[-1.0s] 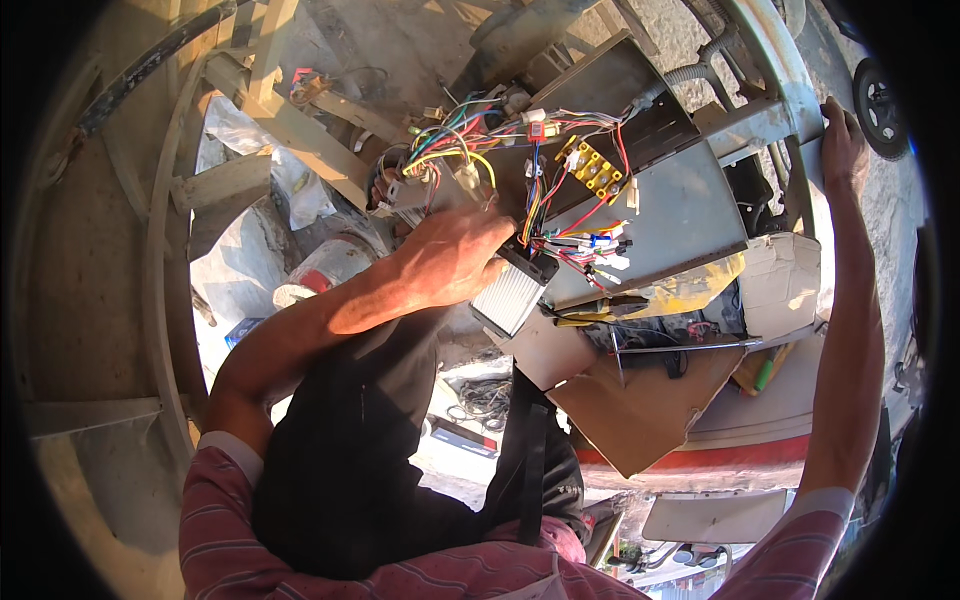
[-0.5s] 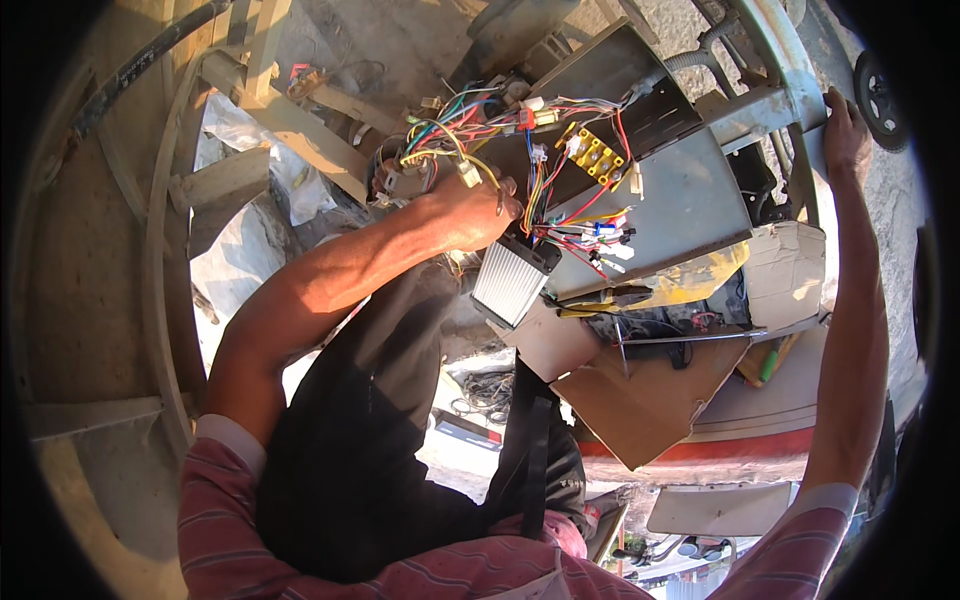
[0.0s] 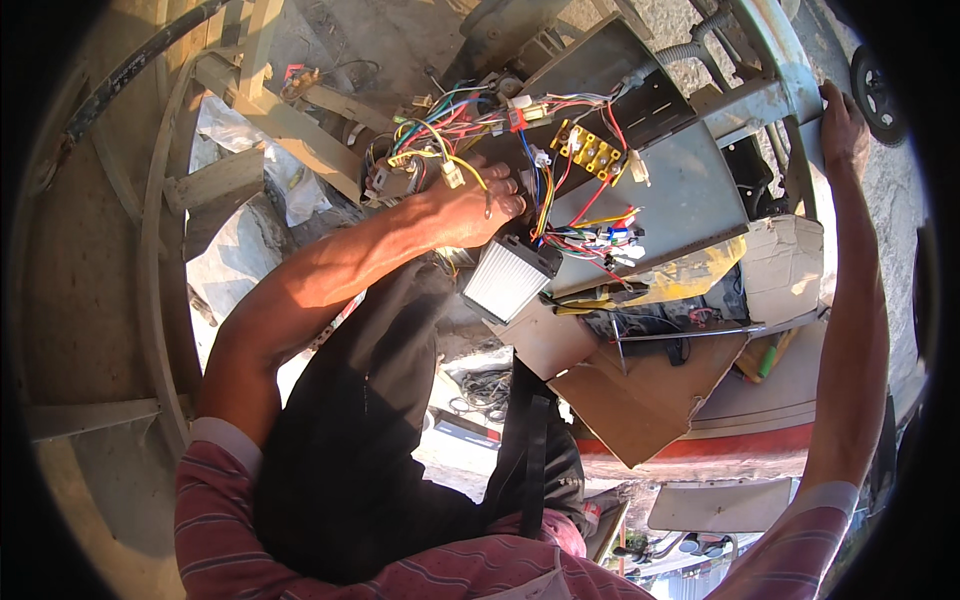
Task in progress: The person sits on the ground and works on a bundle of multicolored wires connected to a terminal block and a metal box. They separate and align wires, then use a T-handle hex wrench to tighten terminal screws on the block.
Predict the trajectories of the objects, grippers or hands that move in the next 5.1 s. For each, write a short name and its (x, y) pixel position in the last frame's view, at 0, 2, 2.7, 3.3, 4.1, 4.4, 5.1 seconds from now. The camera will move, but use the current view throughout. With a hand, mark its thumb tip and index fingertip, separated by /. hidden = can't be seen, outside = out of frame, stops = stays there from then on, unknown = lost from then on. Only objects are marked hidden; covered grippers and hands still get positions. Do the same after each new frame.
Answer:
ribbed silver controller box: (509, 279) (588, 330) (583, 322) (541, 303) (526, 306) (524, 307) (515, 306)
yellow terminal block: (588, 151) (627, 173) (622, 181) (592, 196) stops
cable with white connector and colored leads: hidden (511, 248) (511, 226) (529, 152) (543, 130) (550, 128) (561, 146)
multicolored controller wire bundle: (590, 238) (651, 222) (637, 217) (608, 214) (607, 221) (607, 222) (572, 226)
left hand: (493, 210)/(508, 205) (492, 243)/(501, 236) (479, 253)/(492, 233) (509, 182)/(521, 194) (569, 171)/(558, 160) (578, 170)/(570, 163) (583, 193)/(560, 178)
right hand: (826, 80)/(829, 85) (625, 329)/(612, 282) (607, 311)/(606, 281) (563, 295)/(569, 266) (537, 297)/(543, 265) (536, 297)/(542, 265) (589, 243)/(599, 227)

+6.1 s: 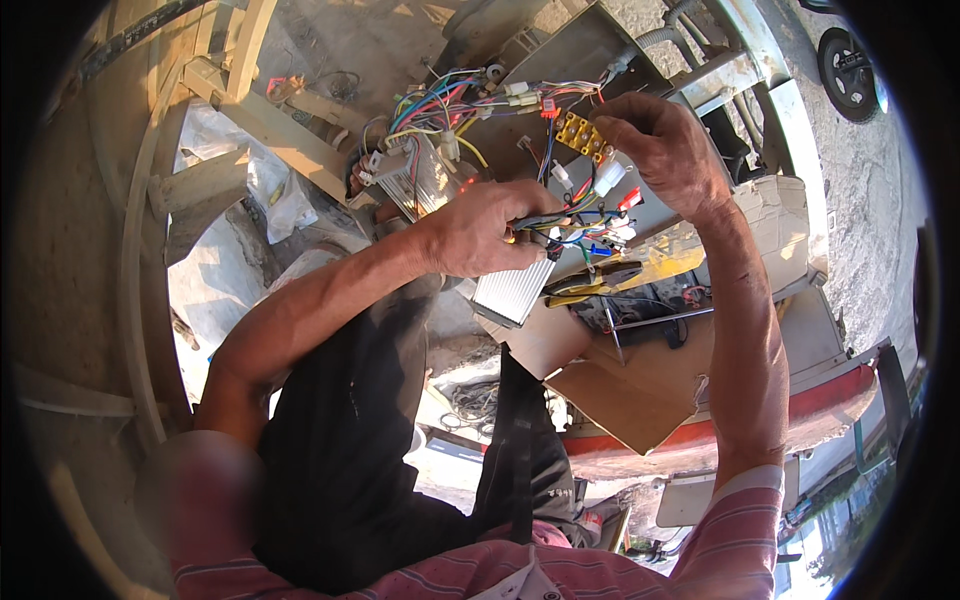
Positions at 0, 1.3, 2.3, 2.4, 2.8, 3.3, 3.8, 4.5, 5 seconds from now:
cable with white connector and colored leads: (570, 210) (545, 167) (498, 158) (501, 159) (542, 175) (561, 173) (526, 144) (564, 164) (525, 153)
multicolored controller wire bundle: (594, 234) (568, 223) (574, 234) (574, 233) (578, 244) (578, 247) (565, 237) (563, 236) (557, 231)
left hand: (537, 252)/(553, 223) (543, 198)/(548, 210) (526, 178)/(529, 176) (539, 176)/(543, 177) (580, 221)/(576, 207) (585, 210)/(577, 206) (570, 171)/(566, 176) (583, 185)/(577, 182) (556, 155)/(553, 153)
right hand: (606, 127)/(605, 127) (580, 232)/(574, 211) (589, 212)/(584, 210) (587, 213)/(581, 207) (569, 217)/(580, 211) (570, 217)/(583, 212) (567, 220)/(580, 221) (564, 235)/(573, 210) (563, 229)/(576, 220)

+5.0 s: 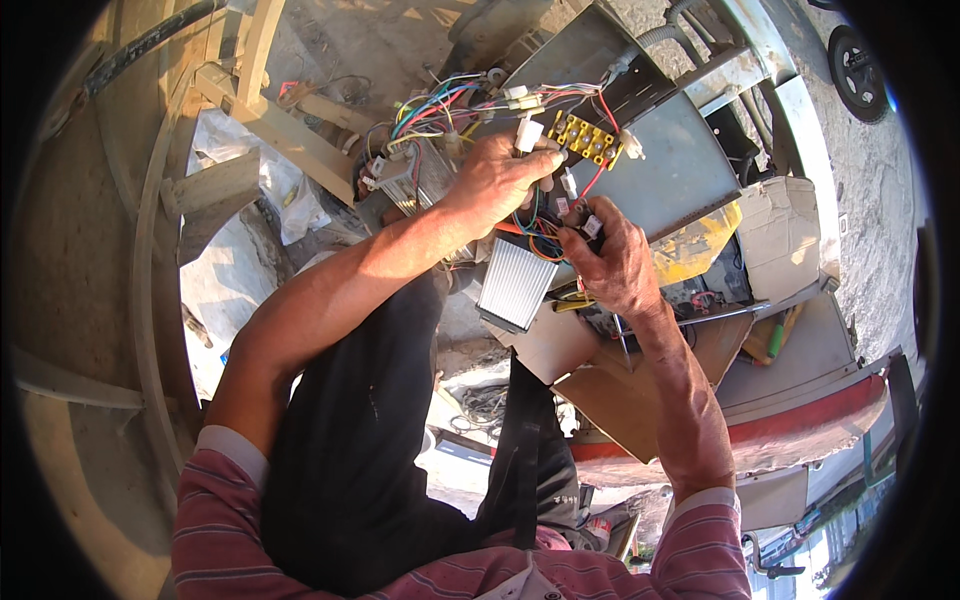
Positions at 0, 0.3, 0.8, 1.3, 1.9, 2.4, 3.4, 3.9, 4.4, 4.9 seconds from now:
cable with white connector and colored leads: (528, 156) (527, 152) (526, 148) (525, 154) (513, 151) (518, 147) (501, 159) (461, 203) (488, 175) (467, 163)
left hand: (558, 158)/(556, 156) (557, 147)/(560, 155) (552, 142)/(561, 155) (556, 152)/(566, 167) (552, 151)/(545, 156) (555, 141)/(548, 157) (543, 153)/(547, 153) (504, 213)/(512, 205) (539, 173)/(545, 177) (512, 148)/(531, 157)
right hand: (566, 233)/(580, 224) (567, 229)/(581, 225) (568, 229)/(580, 223) (567, 226)/(581, 225) (584, 216)/(615, 201) (584, 213)/(610, 197) (583, 231)/(593, 224) (581, 251)/(597, 245) (580, 249)/(600, 241) (574, 233)/(580, 213)

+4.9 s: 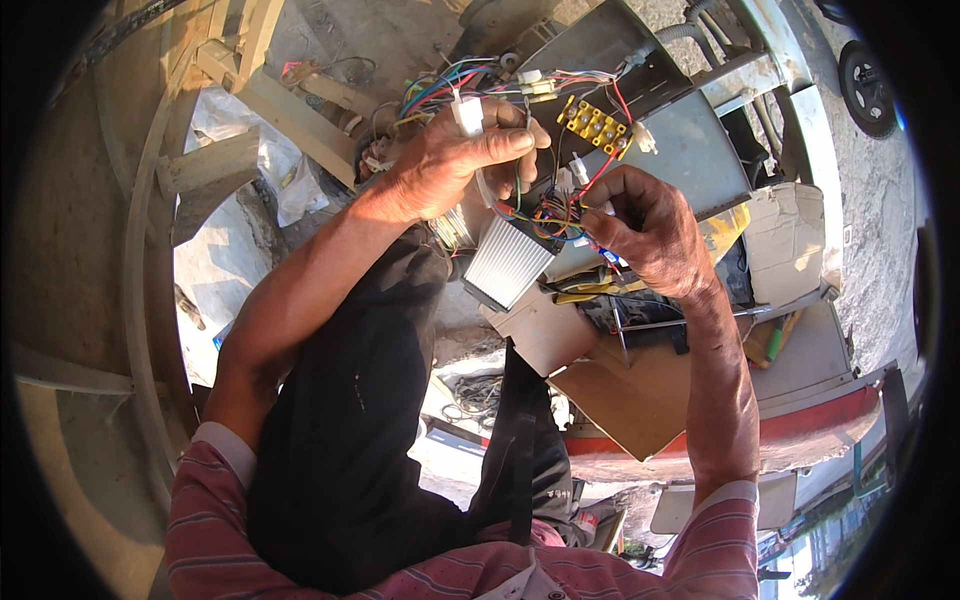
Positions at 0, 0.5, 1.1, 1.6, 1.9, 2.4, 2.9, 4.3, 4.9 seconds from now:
ribbed silver controller box: (509, 261) (509, 261) (509, 261) (511, 254) (513, 255) (609, 322) (723, 294) (733, 172) (761, 181)
yellow terminal block: (594, 126) (594, 126) (594, 126) (594, 126) (594, 126) (628, 131) (651, 122) (642, 81) (642, 81)
cable with white connector and colored leads: (477, 147) (402, 139) (404, 128) (416, 131) (418, 132) (469, 147) (567, 126) (549, 100) (554, 102)
multicolored controller wire bundle: (571, 222) (581, 215) (594, 213) (594, 213) (584, 194) (651, 206) (695, 181) (689, 132) (681, 101)
left hand: (526, 134)/(543, 145) (393, 80)/(429, 81) (396, 68)/(428, 67) (413, 74)/(443, 74) (411, 73)/(448, 79) (498, 105)/(526, 113) (603, 121)/(608, 130) (589, 87)/(607, 79) (595, 89)/(610, 87)
right hand: (583, 225)/(590, 205) (598, 240)/(604, 210) (539, 300)/(576, 273) (504, 262)/(551, 258) (507, 262)/(550, 257) (621, 320)/(636, 287) (739, 300)/(750, 256) (687, 165)/(698, 113) (677, 91)/(695, 86)

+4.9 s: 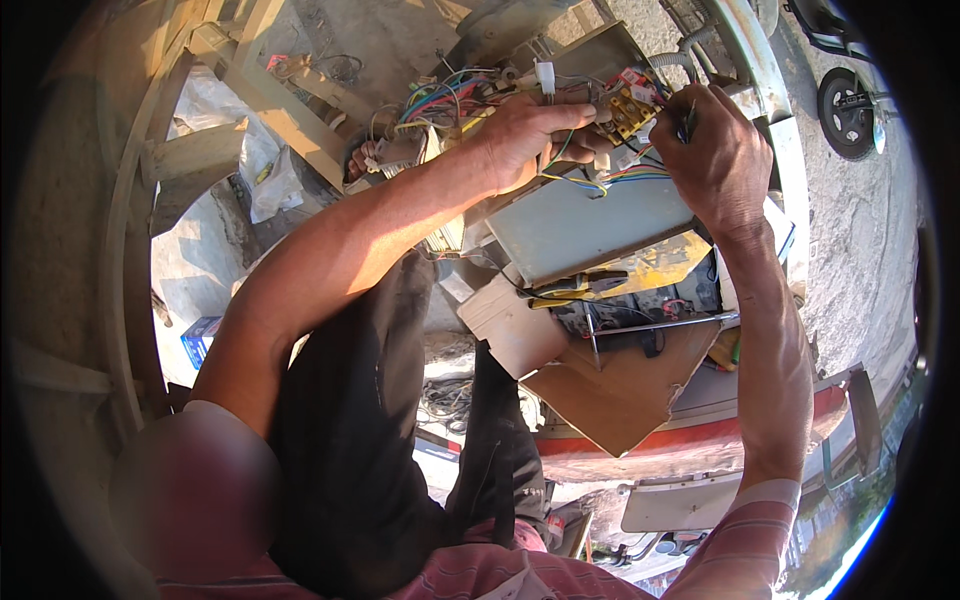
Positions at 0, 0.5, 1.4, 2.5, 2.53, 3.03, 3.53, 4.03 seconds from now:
cable with white connector and colored leads: (549, 117) (555, 114) (548, 101) (548, 87) (548, 87) (561, 85) (575, 80) (593, 86)
multicolored controller wire bundle: (669, 126) (686, 78) (708, 106) stops
left hand: (590, 109)/(602, 107) (595, 107)/(607, 109) (592, 101)/(606, 108) (584, 99)/(580, 105) (584, 96)/(581, 103) (592, 100)/(585, 106) (602, 102)/(596, 108) (611, 117)/(601, 120)
right hand: (666, 117)/(683, 113) (692, 94)/(711, 78) (636, 109)/(623, 112) (636, 125)/(621, 122) (636, 125)/(621, 122) (638, 130)/(623, 126) (628, 136)/(618, 131) (622, 140)/(618, 127)

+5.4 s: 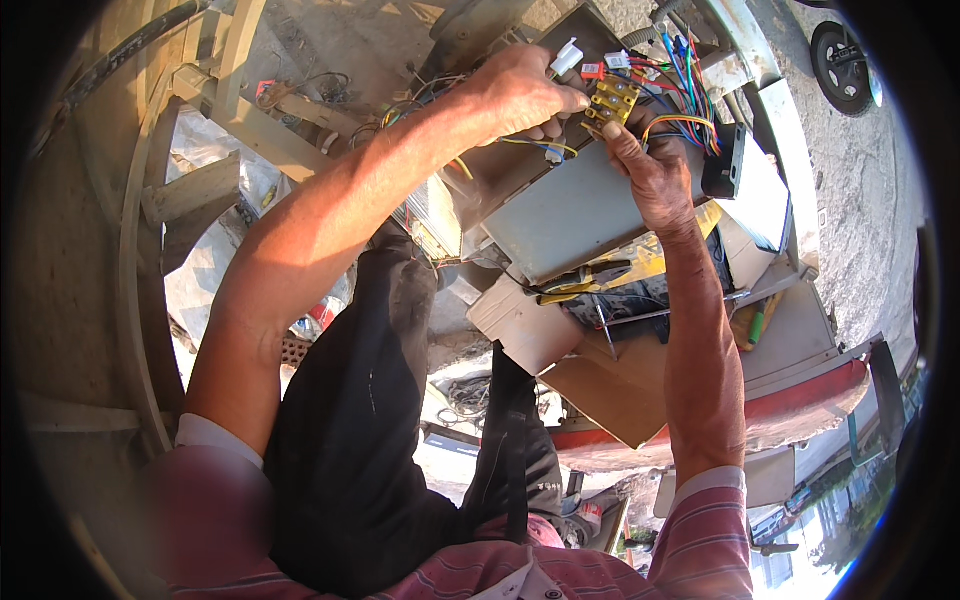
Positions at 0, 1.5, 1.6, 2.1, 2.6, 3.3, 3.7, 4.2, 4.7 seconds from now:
cable with white connector and colored leads: (558, 75) (544, 96) (543, 95) (544, 93) (544, 92) (544, 93) (546, 93) (564, 92) (567, 94)
multicolored controller wire bundle: (686, 84) (675, 75) (672, 73) (662, 63) (656, 64) (645, 59) stops
left hand: (587, 103)/(574, 98) (580, 93)/(586, 97) (579, 92)/(586, 94) (580, 94)/(586, 91) (579, 92)/(587, 91) (581, 88)/(588, 90) (581, 90)/(589, 91) (599, 95)/(600, 89) (599, 95)/(599, 89)
right hand: (605, 129)/(600, 117) (690, 97)/(693, 93) (686, 76)/(691, 66) (672, 83)/(672, 60) (636, 109)/(641, 102) (638, 110)/(644, 102) (636, 109)/(644, 103) (641, 106)/(641, 98) (671, 87)/(636, 67)

